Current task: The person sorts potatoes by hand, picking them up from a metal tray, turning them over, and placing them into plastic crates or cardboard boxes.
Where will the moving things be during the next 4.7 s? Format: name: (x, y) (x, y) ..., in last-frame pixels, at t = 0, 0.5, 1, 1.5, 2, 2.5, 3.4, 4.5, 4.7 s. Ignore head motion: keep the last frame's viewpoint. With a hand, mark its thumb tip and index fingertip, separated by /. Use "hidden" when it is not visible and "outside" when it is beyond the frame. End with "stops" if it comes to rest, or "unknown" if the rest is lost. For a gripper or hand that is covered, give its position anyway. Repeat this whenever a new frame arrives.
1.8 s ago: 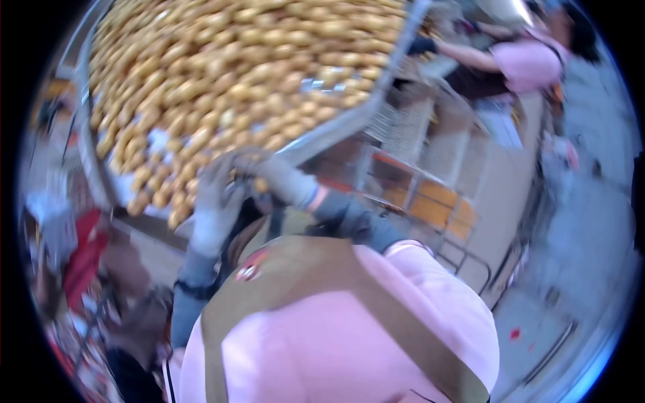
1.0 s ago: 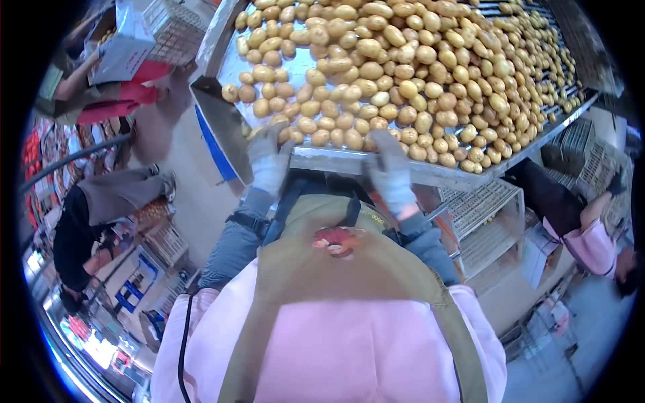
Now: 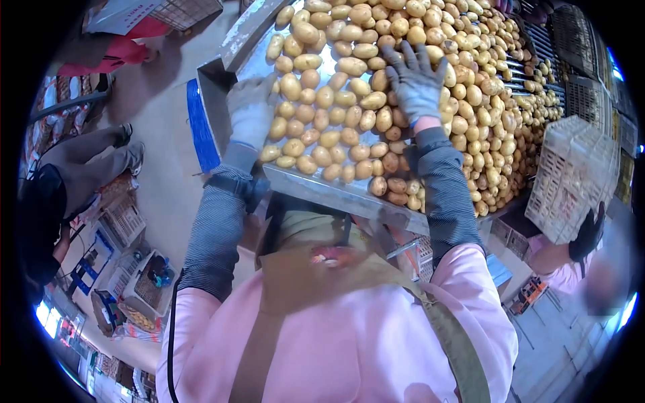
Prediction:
handful of yellow potatoes: hidden hidden hidden (405, 154) (427, 178) (392, 241) hidden hidden hidden
oval yellow potato: hidden hidden hidden hidden hidden hidden hidden (391, 173) (391, 210)
left hand: (274, 97)/(273, 75) (281, 73)/(277, 66) (339, 58)/(344, 51) (422, 86)/(431, 68) (400, 120)/(393, 117) (396, 218)/(387, 210) (309, 158)/(310, 150) (258, 116)/(254, 105) (253, 118)/(253, 111)
right hand: (387, 70)/(393, 45) (398, 26)/(398, 10) (437, 124)/(434, 105) (400, 155)/(395, 126) (430, 176)/(429, 151) (397, 236)/(388, 220) (405, 188)/(416, 175) (373, 178)/(387, 157) (394, 210)/(391, 206)

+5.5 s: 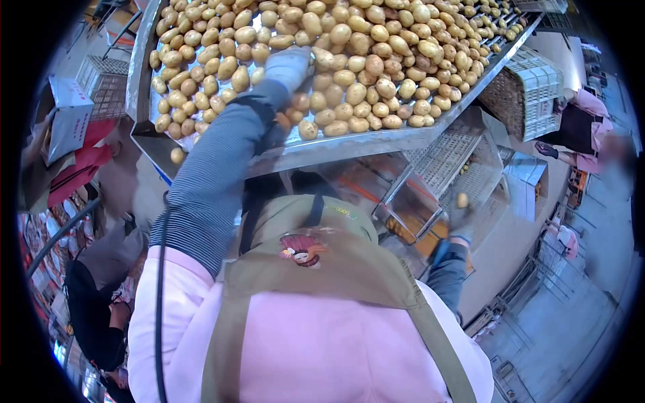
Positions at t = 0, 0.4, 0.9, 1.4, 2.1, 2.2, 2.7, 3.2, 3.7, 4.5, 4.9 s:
long yellow potato: hidden hidden (291, 92) (350, 140) (449, 136) hidden hidden hidden hidden hidden hidden
pair of brownish potatoes: hidden hidden hidden hidden hidden hidden hidden hidden (158, 133) (194, 118) (351, 156)
left hand: (312, 64)/(306, 53) (251, 119)/(253, 113) (216, 140)/(217, 136) (298, 47)/(288, 41) (269, 129)/(272, 117) (265, 153)/(268, 141) (203, 157)/(207, 149) (197, 126)/(182, 120) (182, 152)/(178, 146) (180, 112)/(202, 107) (291, 165)/(292, 135)
right hand: (471, 197)/(466, 191) (366, 110)/(364, 100) (285, 86)/(283, 74) (348, 123)/(339, 113) (463, 138)/(467, 131) (430, 107)/(440, 96) (273, 40)/(275, 25) (435, 172)/(431, 168) (213, 146)/(202, 135) (255, 101)/(250, 92) (353, 136)/(339, 136)

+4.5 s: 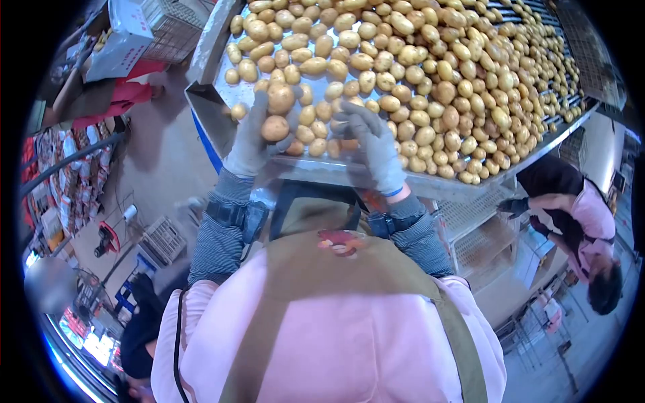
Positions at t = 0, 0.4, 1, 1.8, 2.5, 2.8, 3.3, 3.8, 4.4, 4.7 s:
pair of brownish potatoes: (277, 112) (409, 199) hidden hidden hidden hidden hidden hidden hidden hidden
left hand: (263, 100)/(284, 100) (359, 193)/(369, 166) (362, 94)/(355, 86) (232, 126)/(241, 124) (273, 111)/(272, 112) (324, 169)/(324, 166) (266, 116)/(258, 112) (250, 92)/(242, 92) (236, 109)/(228, 101) (235, 92)/(225, 90)
right hand: (347, 122)/(342, 108) (415, 181)/(402, 174) (416, 141)/(423, 126) (447, 226)/(444, 215) (321, 87)/(320, 63) (388, 208)/(384, 195) (373, 155)/(373, 133) (250, 40)/(242, 22) (293, 135)/(281, 121) (264, 70)/(261, 44)

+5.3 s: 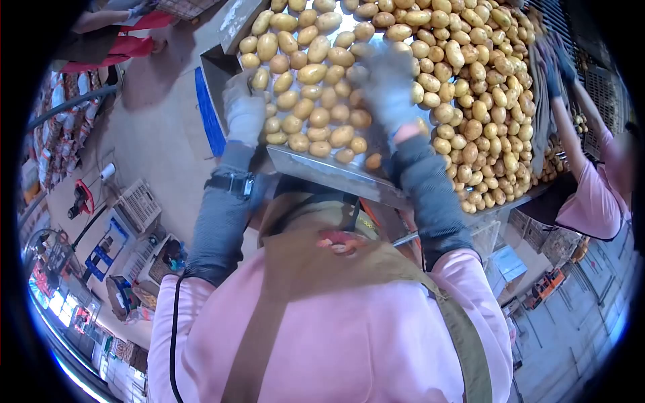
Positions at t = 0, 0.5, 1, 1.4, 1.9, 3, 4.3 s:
left hand: (262, 87)/(251, 72) (293, 90)/(290, 76) (331, 58)/(329, 42) (330, 57)/(323, 45) (392, 50)/(390, 37) (437, 85)/(440, 71) (456, 82)/(455, 69)
right hand: (349, 75)/(355, 52) (385, 153)/(401, 128) (397, 118)/(414, 90) (368, 55)/(370, 49) (428, 218)/(434, 211) (416, 152)/(416, 146) (453, 93)/(462, 92)

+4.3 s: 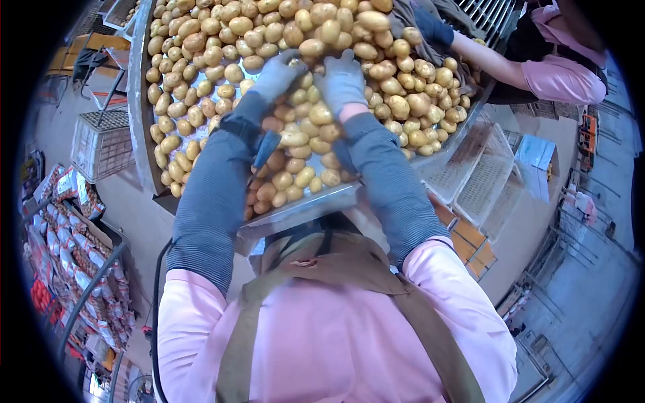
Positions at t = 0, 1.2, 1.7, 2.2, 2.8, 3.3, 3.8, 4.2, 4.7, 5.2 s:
handful of small potatoes: hidden (396, 198) (416, 204) (425, 214) (431, 220) hidden hidden hidden hidden hidden
round brownish potato: hidden hidden hidden hidden (371, 157) (451, 213) hidden hidden hidden hidden
left hand: (309, 66)/(303, 54) (367, 97)/(361, 81) (425, 204)/(425, 174) (432, 224)/(438, 210) (385, 171)/(382, 151) (340, 145)/(339, 121) (426, 158)/(438, 146) (362, 124)/(370, 116) (381, 127)/(394, 112) (330, 153)/(345, 133)
right hand: (318, 74)/(326, 65) (399, 180)/(388, 164) (413, 204)/(422, 194) (423, 200)/(411, 190) (441, 222)/(434, 215) (451, 204)/(445, 192) (473, 184)/(470, 177) (423, 88)/(437, 79) (487, 139)/(499, 131) (339, 106)/(355, 76)

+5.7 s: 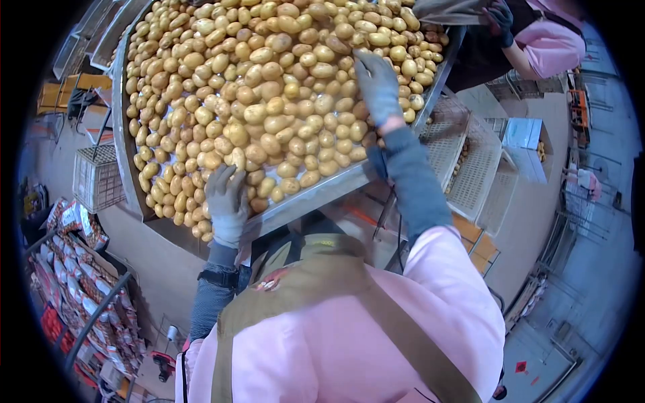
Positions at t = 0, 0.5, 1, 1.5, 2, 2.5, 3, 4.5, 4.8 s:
pale oval potato: hidden hidden hidden hidden (303, 186) (259, 195) hidden hidden hidden
left hand: (243, 190)/(243, 173) (243, 202)/(248, 185) (249, 173)/(248, 157) (283, 147)/(286, 148) (268, 200)/(273, 203) (230, 211)/(229, 197) (180, 238)/(179, 232) (190, 216)/(180, 213) (158, 217)/(158, 217)
right hand: (352, 65)/(354, 53) (339, 37)/(345, 20) (390, 174)/(382, 173) (382, 160)/(376, 149) (289, 192)/(293, 185) (252, 201)/(253, 188) (212, 224)/(192, 208) (231, 191)/(214, 171) (177, 203)/(162, 191)

